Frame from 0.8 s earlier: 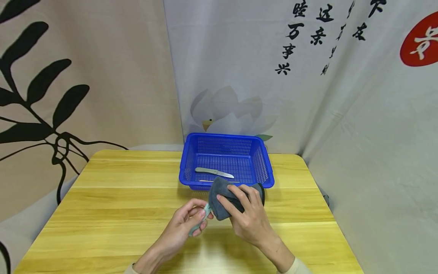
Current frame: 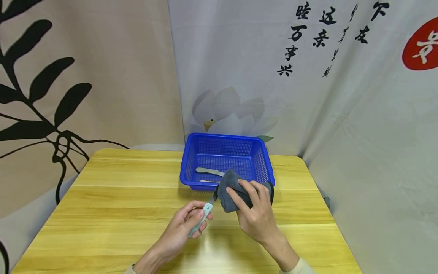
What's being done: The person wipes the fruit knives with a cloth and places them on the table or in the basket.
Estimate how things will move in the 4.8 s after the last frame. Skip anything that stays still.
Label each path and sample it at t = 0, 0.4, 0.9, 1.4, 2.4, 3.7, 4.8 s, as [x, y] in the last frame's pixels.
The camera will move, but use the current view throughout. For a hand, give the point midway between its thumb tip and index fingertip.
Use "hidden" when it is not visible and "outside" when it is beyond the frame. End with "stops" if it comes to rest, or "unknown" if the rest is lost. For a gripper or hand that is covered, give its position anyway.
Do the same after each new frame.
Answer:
fruit knife with light blue handle: [209, 205] [206, 216] [213, 208] [214, 210] [213, 209] [213, 207] [206, 211]
dark gray cloth: [243, 191] [231, 203] [239, 195] [248, 189] [241, 195] [243, 195] [233, 205]
right hand: [228, 195] [218, 206] [225, 198] [234, 191] [228, 198] [230, 199] [223, 207]

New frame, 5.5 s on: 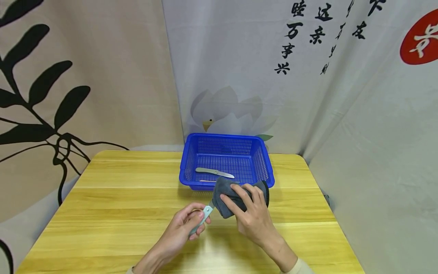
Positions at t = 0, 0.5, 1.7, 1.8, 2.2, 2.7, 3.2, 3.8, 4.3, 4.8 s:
fruit knife with light blue handle: [209, 208] [212, 211] [204, 187] [204, 187] [204, 179] [204, 173] [207, 166] [213, 157] [218, 175] [218, 175]
dark gray cloth: [237, 196] [248, 190] [255, 202] [253, 204] [251, 206] [251, 208] [251, 208] [249, 208] [248, 207] [243, 210]
left hand: [203, 210] [205, 213] [196, 193] [196, 191] [197, 183] [198, 176] [200, 170] [206, 159] [205, 155] [197, 164]
right hand: [225, 200] [235, 192] [242, 203] [242, 205] [241, 208] [240, 210] [239, 210] [238, 210] [237, 210] [232, 211]

